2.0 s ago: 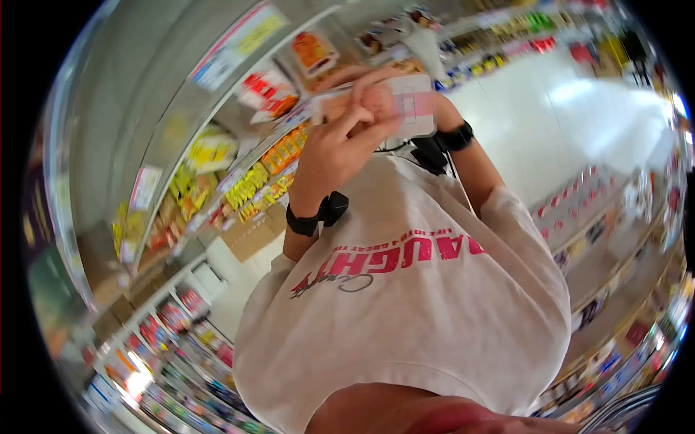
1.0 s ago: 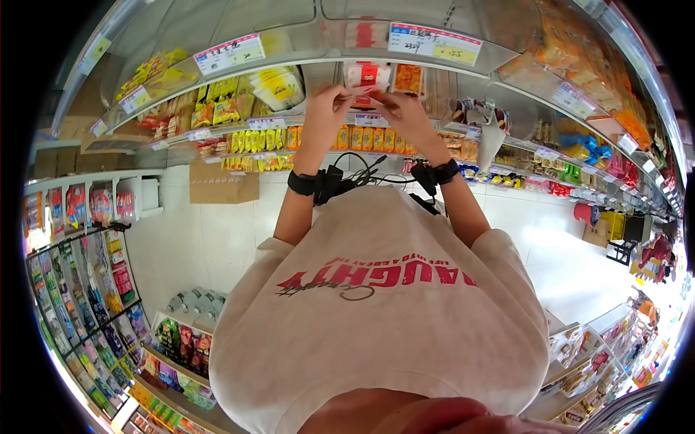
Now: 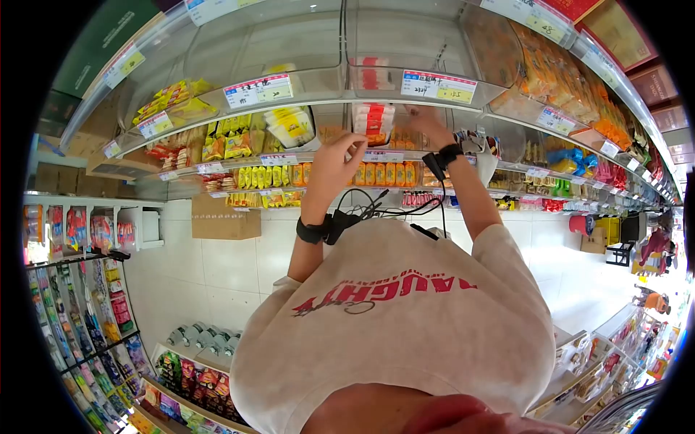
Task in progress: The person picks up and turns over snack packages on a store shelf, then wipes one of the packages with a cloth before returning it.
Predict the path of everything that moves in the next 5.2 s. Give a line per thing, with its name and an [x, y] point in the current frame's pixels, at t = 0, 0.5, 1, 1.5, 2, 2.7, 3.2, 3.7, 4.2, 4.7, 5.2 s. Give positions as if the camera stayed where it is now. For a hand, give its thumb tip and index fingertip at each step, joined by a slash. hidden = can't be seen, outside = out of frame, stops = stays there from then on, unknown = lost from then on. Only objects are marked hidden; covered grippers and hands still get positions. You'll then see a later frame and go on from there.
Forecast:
pair of red and white snack pouches: [421, 130] [429, 139] [450, 157] [435, 147] [406, 139] [363, 145] [376, 139] [386, 124] [387, 129] [372, 138] [367, 136]
left hand: [365, 147]/[364, 139] [430, 154]/[420, 134] [456, 165]/[449, 133] [437, 160]/[421, 126] [404, 154]/[379, 122] [374, 141]/[375, 138] [376, 138]/[364, 119] [365, 134]/[363, 131] [359, 136]/[359, 129] [353, 135]/[357, 127] [357, 143]/[358, 125]
right hand: [402, 118]/[404, 102] [445, 158]/[444, 141] [466, 178]/[468, 160] [453, 170]/[454, 153] [426, 160]/[425, 147] [382, 182]/[387, 142] [395, 139]/[397, 128] [393, 135]/[398, 129] [394, 136]/[401, 133] [386, 143]/[389, 132] [378, 140]/[383, 133]

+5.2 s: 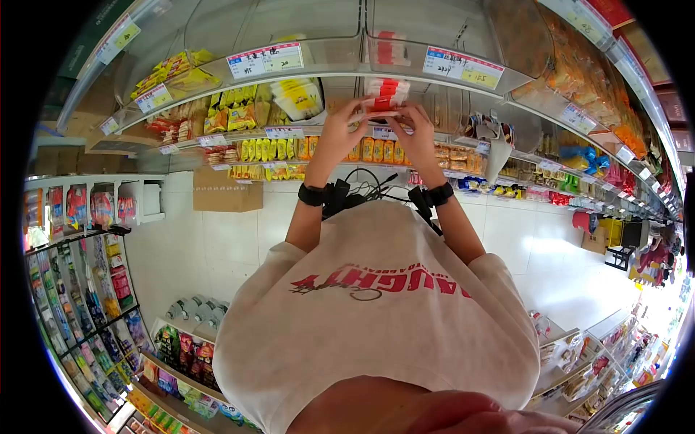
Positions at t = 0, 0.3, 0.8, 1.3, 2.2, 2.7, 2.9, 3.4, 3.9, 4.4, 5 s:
gray cloth: [497, 158] [497, 158] [497, 158] [499, 143] [499, 156] [341, 145] [309, 106] [306, 110] [285, 129] [269, 152] [271, 136]
yellow-labeled snack pouch: [300, 102] [300, 102] [300, 102] [300, 102] [300, 102] [300, 102] [300, 102] [279, 93] [265, 114] [271, 114] [276, 125]
left hand: [369, 119]/[371, 100] [361, 108]/[357, 98] [371, 115]/[368, 114] [397, 114]/[392, 81] [345, 126]/[340, 119] [295, 115]/[288, 104] [284, 112]/[274, 97] [271, 108]/[264, 101] [238, 119]/[236, 112] [255, 124]/[253, 128] [258, 136]/[275, 141]
right hand: [391, 118]/[396, 111] [401, 116]/[404, 110] [439, 127]/[442, 116] [496, 151]/[502, 134] [516, 154]/[510, 145] [355, 133]/[361, 113] [319, 98]/[332, 80] [308, 89]/[315, 91] [295, 108]/[304, 97] [268, 129]/[274, 124] [266, 148]/[271, 109]

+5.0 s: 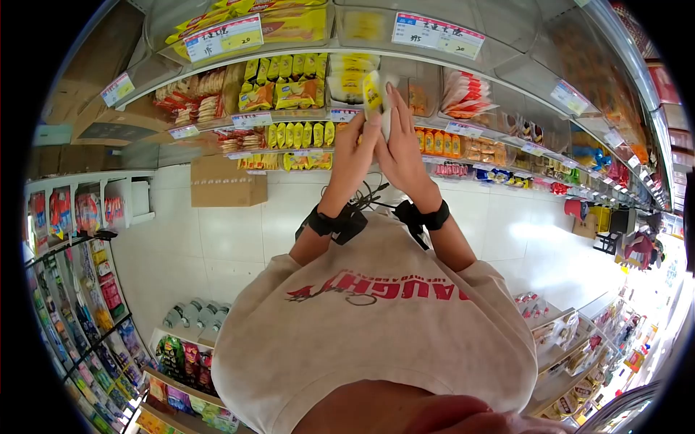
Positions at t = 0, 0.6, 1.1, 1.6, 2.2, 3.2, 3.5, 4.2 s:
gray cloth: [387, 119] [364, 161] [381, 148] [398, 125] [379, 172] [389, 173] [404, 163] [427, 144]
yellow-labeled snack pouch: [374, 106] [351, 99] [383, 112] [405, 90] [355, 107] [395, 126] [399, 115] [423, 99]
left hand: [376, 116]/[383, 125] [346, 104]/[348, 100] [373, 124]/[372, 115] [368, 112]/[363, 106] [343, 112]/[357, 119] [386, 144]/[386, 129] [395, 138]/[394, 126] [419, 111]/[416, 102]
right hand: [370, 132]/[393, 88] [375, 135]/[374, 126] [392, 109]/[393, 102] [402, 129]/[405, 111] [379, 153]/[379, 138] [397, 158]/[403, 141] [419, 145]/[422, 134] [435, 133]/[437, 123]

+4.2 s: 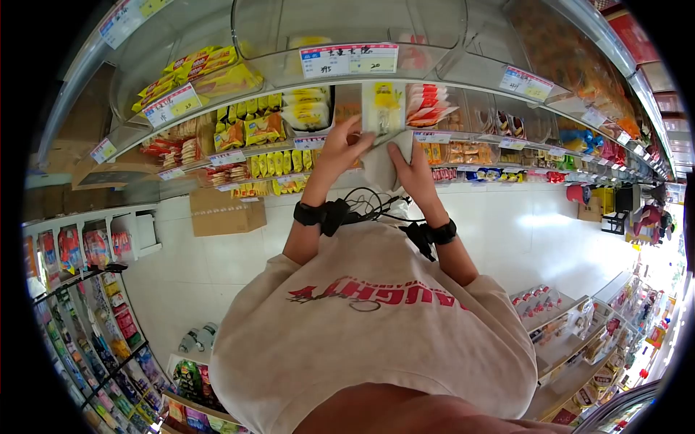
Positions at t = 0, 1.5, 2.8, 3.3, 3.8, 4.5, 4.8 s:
gray cloth: [386, 161] [336, 139] [380, 135] [438, 198] [460, 170] [345, 179] [298, 254]
yellow-labeled snack pouch: [383, 113] [361, 98] stops
yellow-labeled snack pouch: [306, 117] [308, 123] [377, 168] [390, 159] [426, 173] [308, 188] [251, 196]
left hand: [369, 130]/[368, 120] [295, 130]/[285, 122] [372, 150]/[377, 150] [392, 155]/[390, 144] [445, 188]/[448, 182] [300, 204]/[321, 190] [222, 211]/[241, 194]
right hand: [390, 148]/[394, 138] [323, 130]/[331, 119] [373, 142]/[375, 115] [428, 184]/[418, 174] [450, 206]/[465, 169] [344, 202]/[349, 172] [304, 254]/[292, 243]

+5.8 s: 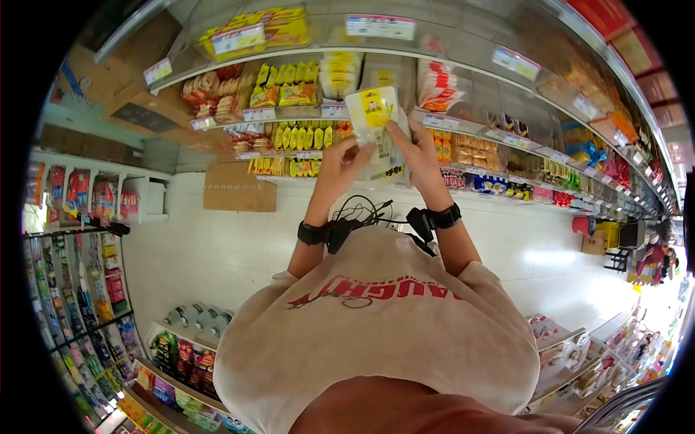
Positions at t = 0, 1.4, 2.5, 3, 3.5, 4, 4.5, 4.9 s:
gray cloth: [404, 136] [453, 99] [376, 141] [368, 130] [360, 98] [412, 107] [391, 94] [373, 104]
yellow-labeled snack pouch: [379, 132] [434, 144] [366, 112] [353, 124] [364, 89] [393, 94] [388, 87] [384, 87]
left hand: [372, 149]/[368, 151] [432, 156]/[424, 142] [359, 118]/[353, 108] [340, 102]/[347, 106] [360, 93]/[369, 98] [396, 93]/[395, 91] [377, 87]/[374, 73] [351, 88]/[353, 81]
right hand: [390, 125]/[385, 119] [461, 130]/[452, 121] [367, 132]/[370, 116] [354, 129]/[358, 124] [358, 127]/[367, 97] [404, 96]/[406, 95] [397, 111]/[396, 87] [384, 107]/[381, 97]

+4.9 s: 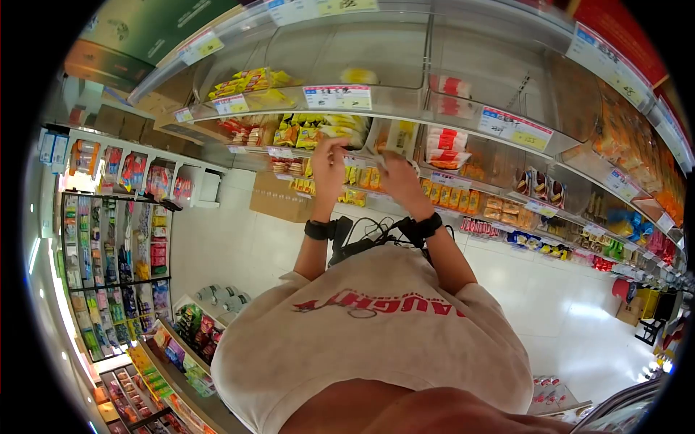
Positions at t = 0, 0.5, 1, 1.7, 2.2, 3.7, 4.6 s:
gray cloth: [371, 161] [349, 132] [343, 154] [322, 170] hidden [413, 173] [361, 220]
yellow-labeled snack pouch: [343, 133] [340, 131] [339, 162] [326, 169] [392, 165] [404, 179] [356, 168]
left hand: [342, 147]/[345, 139] [333, 145]/[327, 133] [307, 155]/[309, 149] [274, 155]/[268, 141] [293, 359]/[300, 352] [319, 245]/[323, 219] [337, 192]/[343, 192]
right hand: [382, 165]/[382, 152] [343, 142]/[352, 130] [348, 166]/[354, 146] [314, 182]/[324, 172] [388, 210]/[394, 205] [401, 195]/[407, 183] [355, 214]/[357, 205]

